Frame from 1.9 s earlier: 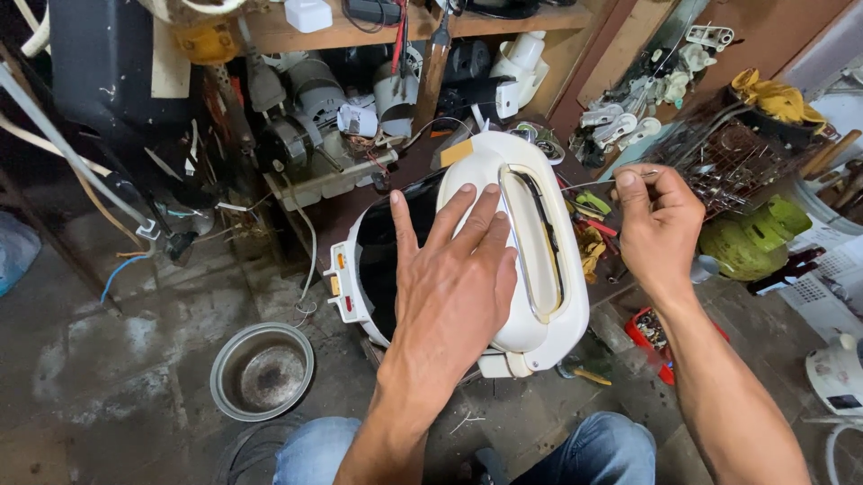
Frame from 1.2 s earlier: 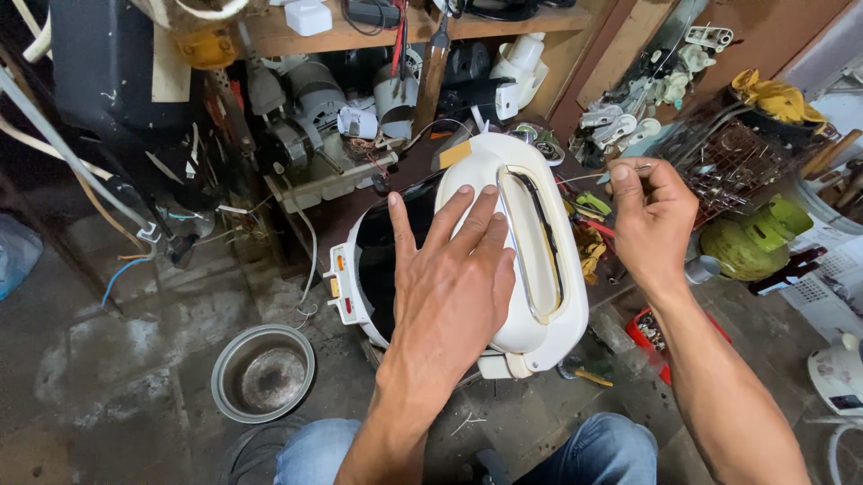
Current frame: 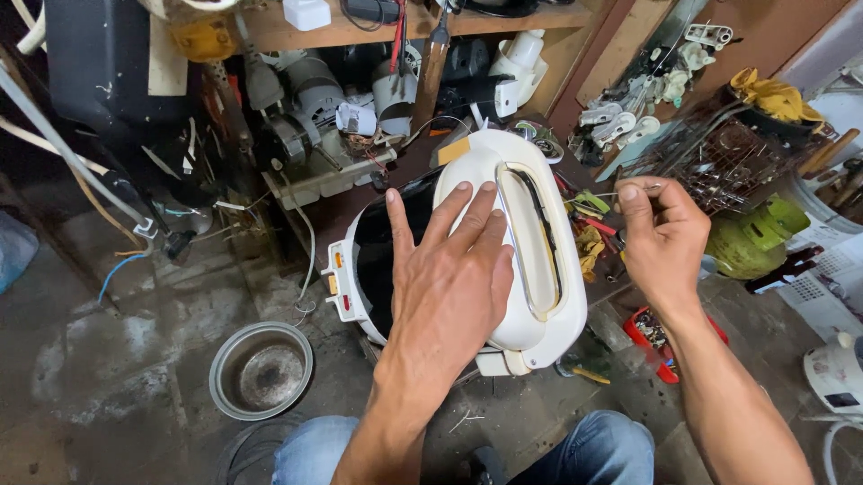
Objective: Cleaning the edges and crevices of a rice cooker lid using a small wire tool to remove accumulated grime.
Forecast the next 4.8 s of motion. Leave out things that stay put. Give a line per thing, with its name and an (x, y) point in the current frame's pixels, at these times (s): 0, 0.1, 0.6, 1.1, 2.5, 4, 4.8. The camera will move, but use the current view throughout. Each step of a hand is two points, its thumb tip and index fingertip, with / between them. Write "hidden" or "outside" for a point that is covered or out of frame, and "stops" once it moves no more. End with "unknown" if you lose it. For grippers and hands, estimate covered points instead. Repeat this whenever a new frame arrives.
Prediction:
black and white rice cooker: (465, 253) (465, 252) (464, 253) (463, 252) (536, 243) (447, 250) (449, 254)
thin metal wire tool: (615, 193) (616, 196) (618, 203) (620, 211) (584, 228) (632, 238) (621, 230)
right hand: (627, 190)/(622, 188) (627, 194)/(623, 191) (630, 200)/(625, 197) (635, 210)/(631, 205) (593, 240)/(587, 236) (661, 235)/(649, 231) (642, 225)/(630, 227)

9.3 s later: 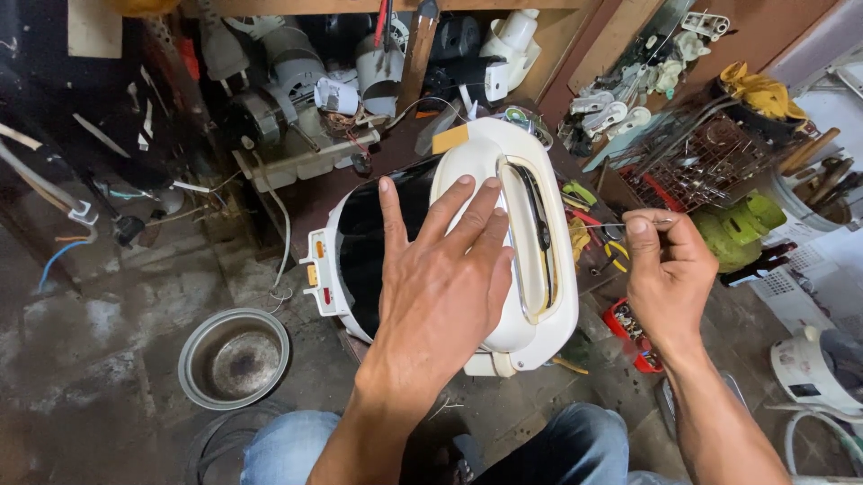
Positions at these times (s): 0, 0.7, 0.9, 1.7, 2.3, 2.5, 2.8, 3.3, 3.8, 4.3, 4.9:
thin metal wire tool: (620, 224) (616, 215) (615, 212) (616, 211) (621, 226) (622, 230) (624, 235) (624, 242) (619, 234) (618, 225) (668, 216)
right hand: (635, 222)/(631, 219) (632, 214)/(628, 211) (631, 211)/(628, 209) (634, 209)/(629, 208) (637, 226)/(633, 222) (638, 228)/(634, 224) (638, 233)/(634, 229) (638, 240)/(632, 237) (635, 235)/(631, 230) (634, 226)/(629, 221) (693, 223)/(683, 219)

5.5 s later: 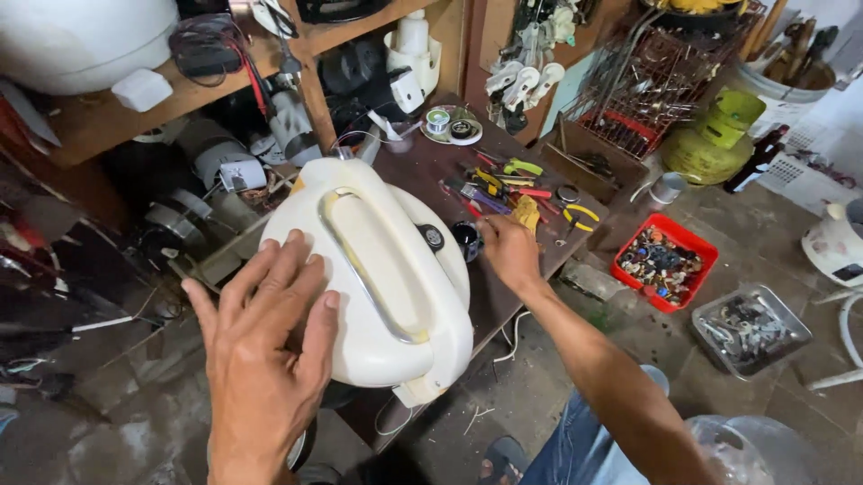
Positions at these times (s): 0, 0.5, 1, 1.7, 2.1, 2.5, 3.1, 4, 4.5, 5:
black and white rice cooker: (364, 276) (324, 289) (279, 309) (285, 316) (286, 321) (269, 322) (265, 328) (265, 314) stops
thin metal wire tool: (475, 216) (485, 221) (516, 221) (509, 253) (506, 251) (489, 246) (489, 244) (489, 223) (476, 219) (477, 220)
left hand: (337, 306)/(330, 273) (329, 310)/(327, 266) (326, 314)/(315, 269) (340, 321)/(329, 273) (342, 318)/(330, 273) (314, 309)/(294, 272) (309, 310)/(292, 273) (309, 288)/(292, 261) (314, 286)/(295, 261) (318, 287)/(298, 262)
right hand: (484, 228)/(483, 224) (488, 227)/(490, 224) (536, 216)/(529, 217) (526, 245)/(518, 245) (523, 241)/(514, 245) (508, 238)/(503, 239) (506, 235)/(500, 239) (507, 214)/(501, 219) (486, 214)/(483, 213) (486, 214)/(485, 214)

